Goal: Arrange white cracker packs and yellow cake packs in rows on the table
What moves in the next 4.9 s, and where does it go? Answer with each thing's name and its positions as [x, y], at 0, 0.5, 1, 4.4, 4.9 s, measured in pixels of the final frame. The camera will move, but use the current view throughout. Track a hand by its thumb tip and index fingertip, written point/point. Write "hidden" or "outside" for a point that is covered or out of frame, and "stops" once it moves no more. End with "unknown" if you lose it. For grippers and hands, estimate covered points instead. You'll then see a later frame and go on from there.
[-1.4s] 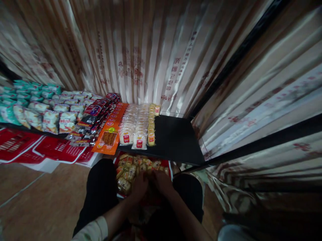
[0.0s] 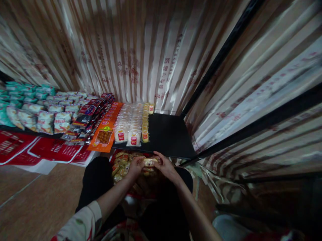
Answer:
yellow cake pack: [150, 162] [156, 152] [161, 151] [151, 111] [151, 111]
left hand: [146, 162]/[144, 159] [152, 156]/[149, 154] [153, 157]/[156, 153] unknown
right hand: [153, 162]/[153, 152] [158, 155]/[159, 153] [166, 148]/[164, 149] unknown

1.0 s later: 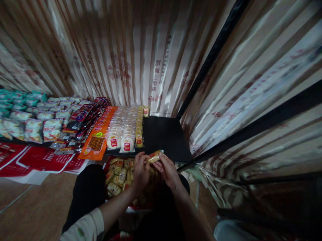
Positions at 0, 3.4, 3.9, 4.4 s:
yellow cake pack: [154, 157] [145, 114] stops

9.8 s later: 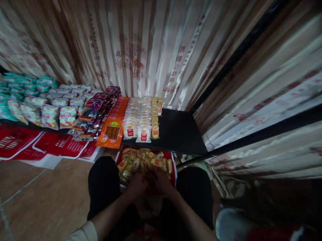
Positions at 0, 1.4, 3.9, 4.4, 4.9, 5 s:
yellow cake pack: hidden [144, 167] [160, 113] stops
left hand: [146, 181]/[149, 181] [140, 168]/[142, 171] [170, 124]/[170, 122] unknown
right hand: [153, 175]/[150, 173] [145, 166]/[142, 158] [172, 123]/[169, 120] [166, 164]/[161, 168] [163, 170]/[160, 169] [162, 176]/[160, 171]

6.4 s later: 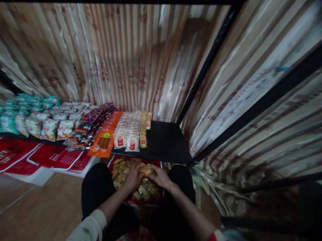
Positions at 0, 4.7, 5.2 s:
yellow cake pack: [146, 171] [149, 127] [149, 127]
left hand: [141, 174]/[142, 164] [136, 175]/[138, 170] [136, 165]/[138, 160]
right hand: [149, 175]/[148, 171] [145, 169]/[142, 166] [139, 163]/[136, 164]

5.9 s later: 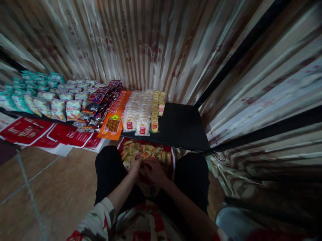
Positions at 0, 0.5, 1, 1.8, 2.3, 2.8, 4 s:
yellow cake pack: hidden [150, 160] [167, 140] [165, 115] [163, 114] stops
left hand: [143, 157]/[142, 154] [146, 160]/[149, 148] [159, 151]/[162, 146] [170, 126]/[166, 120] [168, 122]/[164, 117] unknown
right hand: [147, 166]/[141, 166] [151, 163]/[148, 158] [168, 144]/[167, 142] [166, 119]/[166, 119] [164, 116]/[165, 115] [165, 118]/[166, 116] [154, 172]/[152, 169]

